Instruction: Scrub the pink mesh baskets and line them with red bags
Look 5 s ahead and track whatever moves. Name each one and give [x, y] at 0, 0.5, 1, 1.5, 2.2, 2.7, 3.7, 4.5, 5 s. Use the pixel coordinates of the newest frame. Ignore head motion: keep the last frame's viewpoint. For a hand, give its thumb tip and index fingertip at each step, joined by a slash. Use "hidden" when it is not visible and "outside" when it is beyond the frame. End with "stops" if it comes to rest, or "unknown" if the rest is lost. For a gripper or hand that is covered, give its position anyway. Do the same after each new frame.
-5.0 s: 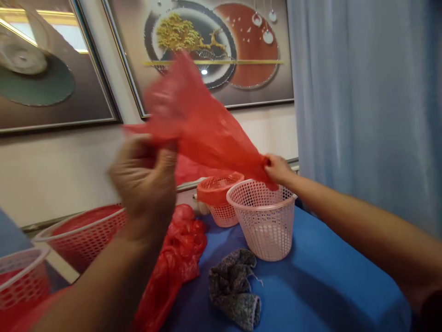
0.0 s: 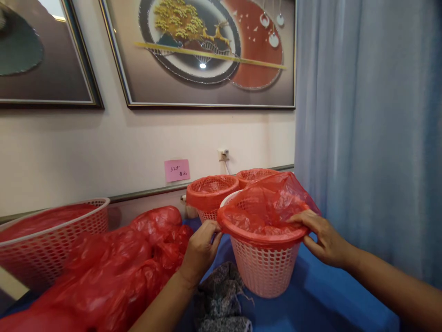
red plastic bag: [269, 212] [270, 217] [276, 221] [289, 225] [279, 222] [280, 224] [272, 224] stops
pink mesh basket: [265, 256] [268, 260] [273, 260] [281, 269] [273, 265] stops
left hand: [220, 231]/[223, 235] [219, 217]/[219, 203] [231, 223]/[228, 201] [249, 244]/[242, 213] [226, 228]/[225, 217] [236, 238]/[230, 222] [221, 225]/[222, 213] [224, 228]/[223, 228] [238, 248]/[247, 233]
right hand: [305, 236]/[288, 225] [310, 238]/[300, 238] [314, 220]/[312, 227] [304, 264]/[285, 246] [281, 258]/[274, 250] [288, 256]/[281, 253] [307, 246]/[306, 249] [313, 245]/[310, 245] [312, 244]/[312, 248]

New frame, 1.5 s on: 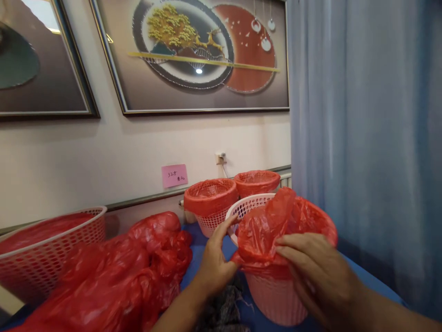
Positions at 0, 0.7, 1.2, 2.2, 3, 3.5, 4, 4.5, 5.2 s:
red plastic bag: [285, 229] [275, 226] [276, 229] [269, 228] [269, 229] [267, 228] [269, 225] [265, 219] [265, 221]
pink mesh basket: [278, 275] [270, 271] [270, 274] [271, 272] [272, 273] [271, 272] [272, 267] [267, 263] [264, 263]
left hand: [245, 250]/[238, 218] [223, 234]/[222, 223] [232, 244]/[226, 228] [217, 231]/[218, 218] [221, 234]/[220, 233] [234, 254]/[243, 239] [240, 252]/[248, 240] [239, 275]/[253, 259] [225, 221]/[222, 229]
right hand: [300, 270]/[279, 252] [277, 264]/[269, 256] [284, 262]/[276, 259] [304, 251]/[303, 253] [311, 249]/[307, 249] [309, 248]/[310, 252] [313, 239]/[305, 228] [272, 252]/[264, 241] [273, 255]/[266, 245]

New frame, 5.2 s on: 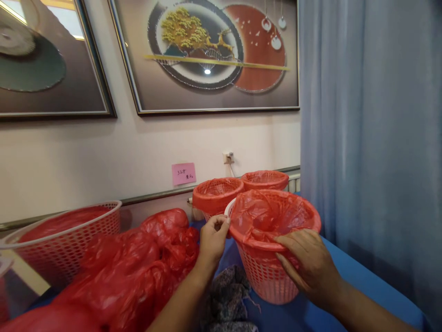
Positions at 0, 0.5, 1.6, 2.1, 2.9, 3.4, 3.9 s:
left hand: [234, 217]/[230, 226] [230, 234]/[229, 244] [228, 255]/[234, 252] [230, 238]/[240, 228] [225, 235]/[214, 225] [238, 242]/[236, 241] [272, 255]/[259, 246]
right hand: [282, 253]/[275, 242] [291, 254]/[282, 244] [297, 255]/[291, 250] [311, 239]/[306, 241] [280, 253]/[271, 237] [282, 252]/[272, 241] [300, 240]/[289, 223]

